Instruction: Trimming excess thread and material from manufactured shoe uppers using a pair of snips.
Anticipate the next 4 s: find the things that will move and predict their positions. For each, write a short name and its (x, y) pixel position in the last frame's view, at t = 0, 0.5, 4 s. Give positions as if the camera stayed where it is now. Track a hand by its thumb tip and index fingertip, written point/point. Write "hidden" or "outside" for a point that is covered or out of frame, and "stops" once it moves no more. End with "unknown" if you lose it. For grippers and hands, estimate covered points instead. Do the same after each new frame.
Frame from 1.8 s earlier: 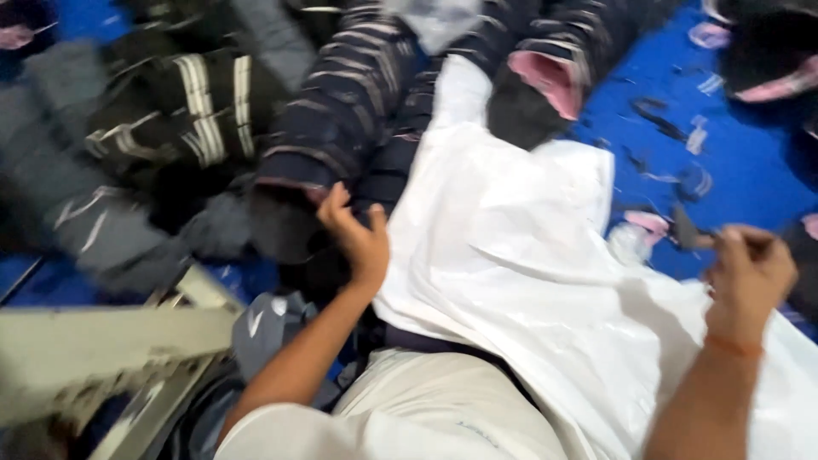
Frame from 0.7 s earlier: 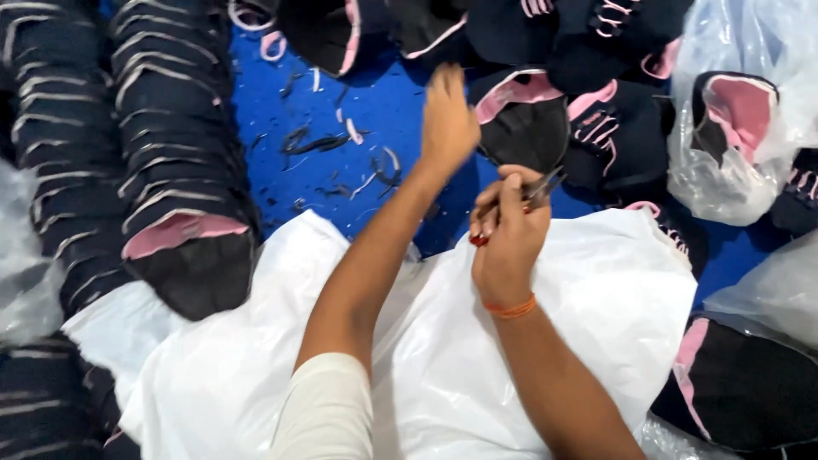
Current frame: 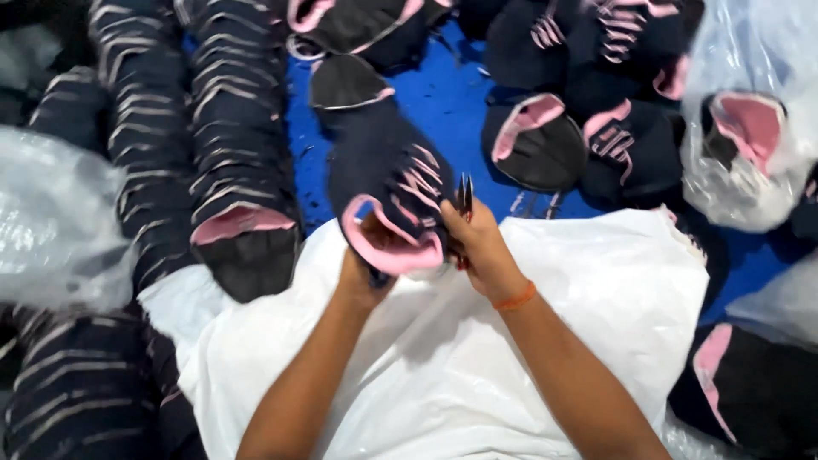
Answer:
red-handled metal snips: (464, 207) (480, 237) hidden
navy shoe upper with pink laces: (390, 189) (387, 251) (412, 271)
left hand: (369, 218)/(386, 205) (337, 295)/(367, 252) unknown
right hand: (445, 203)/(440, 201) (438, 258)/(440, 232) (445, 251)/(447, 240)

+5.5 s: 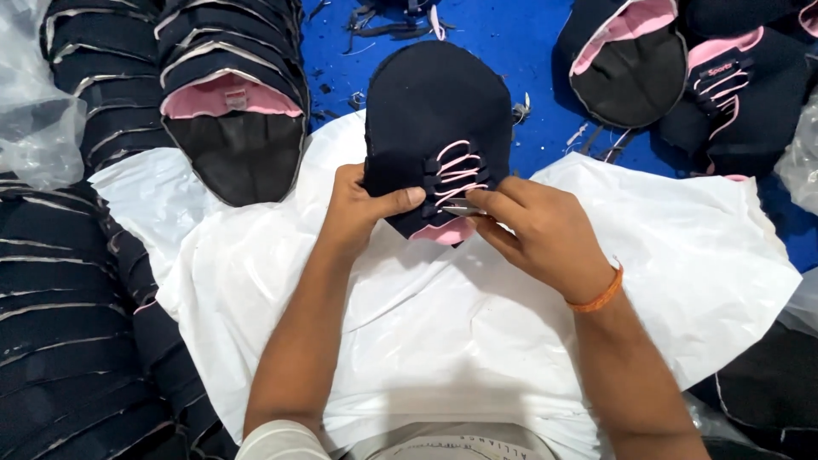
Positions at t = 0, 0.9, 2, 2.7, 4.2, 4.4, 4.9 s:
red-handled metal snips: (465, 207) (468, 227) (469, 230) (485, 216) (577, 170) (562, 183) (537, 185)
navy shoe upper with pink laces: (438, 143) (425, 159) (424, 143) (420, 135) (481, 181) (460, 185) (459, 213)
left hand: (418, 198)/(416, 179) (421, 231)/(425, 164) (419, 226)/(413, 161) (423, 223)/(417, 168) (439, 227)/(449, 190) (432, 221)/(434, 196) (426, 203)/(453, 182)
right hand: (473, 223)/(472, 198) (472, 242)/(488, 217) (477, 245)/(494, 221) (480, 239)/(500, 209) (525, 199)/(524, 134) (511, 205)/(523, 176) (503, 200)/(488, 167)

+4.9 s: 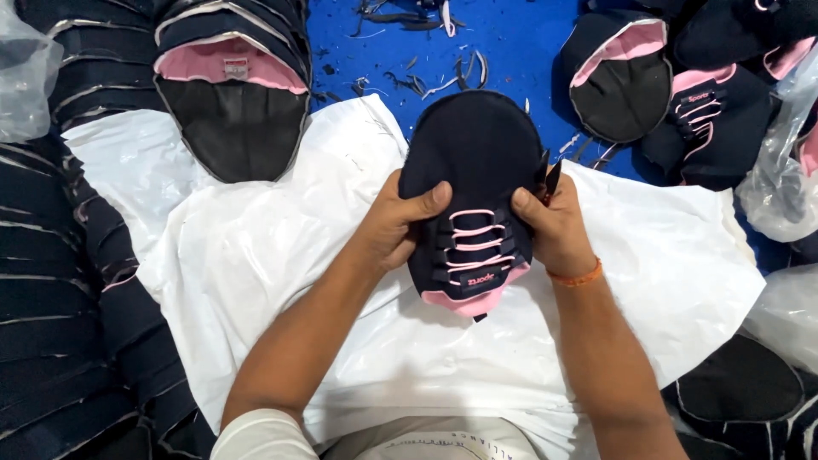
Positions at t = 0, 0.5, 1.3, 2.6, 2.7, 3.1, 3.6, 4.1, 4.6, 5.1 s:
red-handled metal snips: (548, 181) (598, 138) (605, 138) (542, 139) (516, 146) (459, 180) (455, 167) (479, 198) (492, 175) (545, 158)
navy shoe upper with pink laces: (470, 202) (500, 175) (494, 159) (440, 162) (413, 142) (443, 154) (451, 146) (440, 147) (426, 132) (467, 110)
left hand: (444, 187)/(467, 170) (458, 201)/(479, 175) (441, 189)/(464, 170) (369, 113)/(377, 129) (380, 117)/(381, 128) (414, 143)/(413, 146) (428, 147)/(425, 153) (462, 174)/(431, 132) (405, 131)/(387, 109) (403, 128)/(400, 114)
right hand: (516, 193)/(499, 160) (571, 135)/(549, 135) (578, 150)/(558, 130) (519, 148)/(540, 132) (506, 162)/(525, 139) (448, 193)/(467, 169) (457, 178)/(465, 168) (451, 206)/(465, 186) (465, 188)/(476, 189) (502, 162)/(522, 173)

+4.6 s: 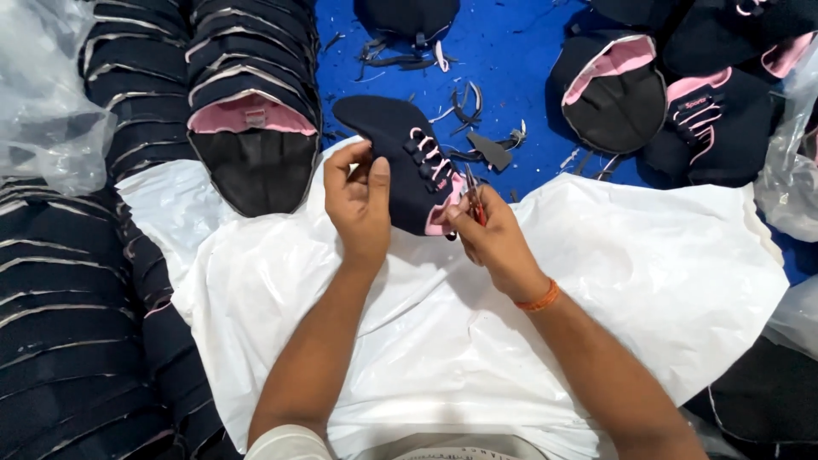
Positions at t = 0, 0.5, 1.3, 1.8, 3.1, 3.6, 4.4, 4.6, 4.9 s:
red-handled metal snips: (474, 197) (521, 177) (536, 179) (539, 177) (583, 176) (554, 161) (570, 181) (552, 195) (546, 189)
navy shoe upper with pink laces: (406, 164) (442, 140) (462, 127) (456, 133) (470, 180) (457, 183) (429, 179) (431, 196) (435, 202)
left hand: (386, 165)/(368, 148) (384, 163)/(380, 151) (396, 166)/(381, 151) (347, 151)/(352, 159) (422, 254)/(426, 198) (405, 223)/(447, 188) (413, 207)/(420, 166) (427, 220)/(432, 178) (444, 233)/(447, 181)
right hand: (450, 210)/(461, 211) (481, 184)/(501, 193) (489, 184)/(514, 187) (493, 183)/(516, 188) (570, 220)/(528, 180) (554, 171)/(519, 174) (520, 176)/(531, 173) (510, 201)/(510, 175) (506, 185)/(506, 183)

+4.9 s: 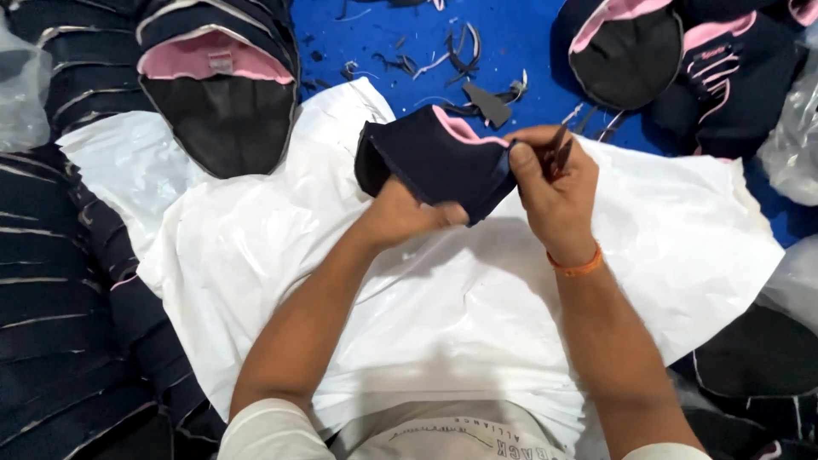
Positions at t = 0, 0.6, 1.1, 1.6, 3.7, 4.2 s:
red-handled metal snips: (560, 153) (615, 100) (621, 104) hidden hidden (545, 107)
navy shoe upper with pink laces: (437, 164) (471, 155) (482, 160) (463, 159) outside (119, 164)
left hand: (448, 199)/(451, 141) (402, 190)/(409, 88) (399, 209)/(408, 126) (403, 185)/(409, 123) (169, 373)/(119, 369) (199, 85)/(166, 88)
right hand: (517, 147)/(516, 145) (597, 97)/(572, 120) (602, 93)/(582, 91) (581, 101)/(578, 124) (503, 50)/(497, 59) (496, 111)/(507, 121)

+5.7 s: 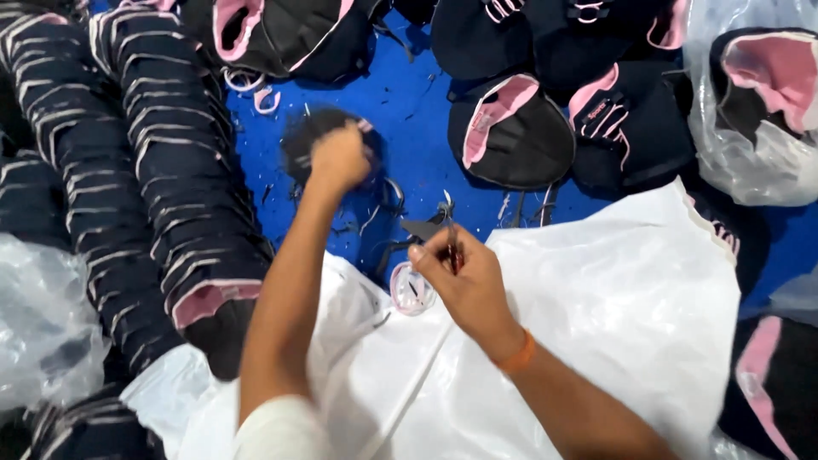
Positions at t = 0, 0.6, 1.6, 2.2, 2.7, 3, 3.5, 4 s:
red-handled metal snips: (452, 248) (478, 226) (461, 235) (471, 228) (401, 382) (459, 278) (465, 275) (483, 266)
navy shoe upper with pink laces: (291, 36) (284, 58) (335, 326) (335, 308) (292, 322) (302, 334) (306, 338) (331, 306)
folded navy shoe upper with black lining: (322, 144) (455, 237) (455, 237) (455, 237) (455, 237) hidden hidden hidden
left hand: (368, 156)/(351, 135) (341, 82)/(329, 51) (329, 297)/(338, 288) (368, 316)/(369, 308) (336, 307)/(343, 281) (357, 354)/(365, 308) (354, 355)/(364, 302) (353, 300)/(313, 283)
right hand: (414, 254)/(424, 260) (436, 222)/(444, 232) (432, 245)/(432, 246) (433, 239)/(443, 236) (383, 390)/(367, 359) (429, 314)/(441, 252) (424, 306)/(436, 255) (434, 283)/(459, 266)

